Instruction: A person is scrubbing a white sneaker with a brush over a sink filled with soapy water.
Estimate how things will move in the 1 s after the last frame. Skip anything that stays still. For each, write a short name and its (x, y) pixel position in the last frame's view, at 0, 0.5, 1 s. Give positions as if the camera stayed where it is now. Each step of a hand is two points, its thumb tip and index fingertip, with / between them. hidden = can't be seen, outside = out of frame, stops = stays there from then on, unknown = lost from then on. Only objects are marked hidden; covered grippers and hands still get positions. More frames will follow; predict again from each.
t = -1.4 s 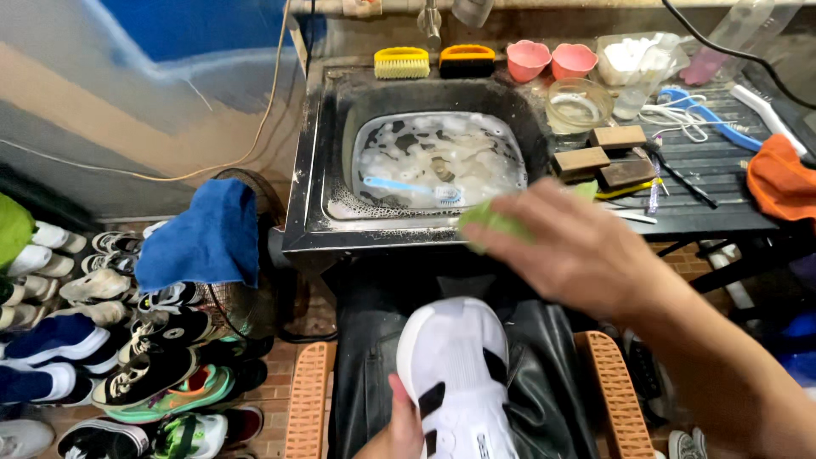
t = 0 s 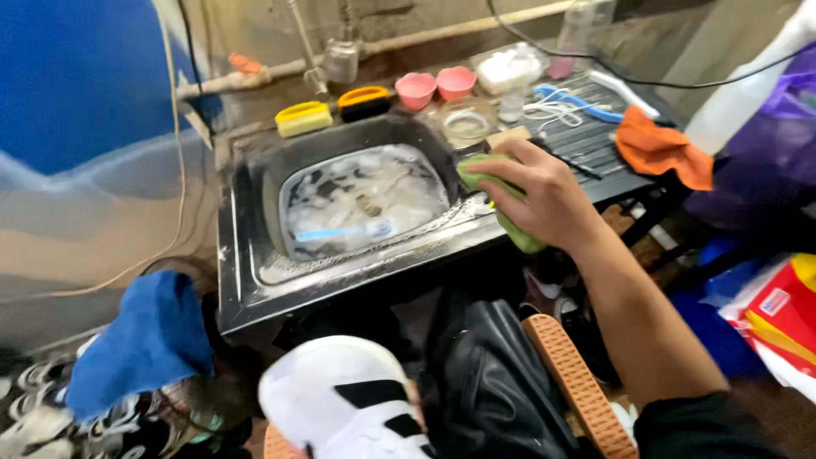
green cloth: (500, 198) (600, 137) (565, 12)
right hand: (485, 179)/(473, 167) (604, 154)/(605, 130) (514, 55)/(520, 42)

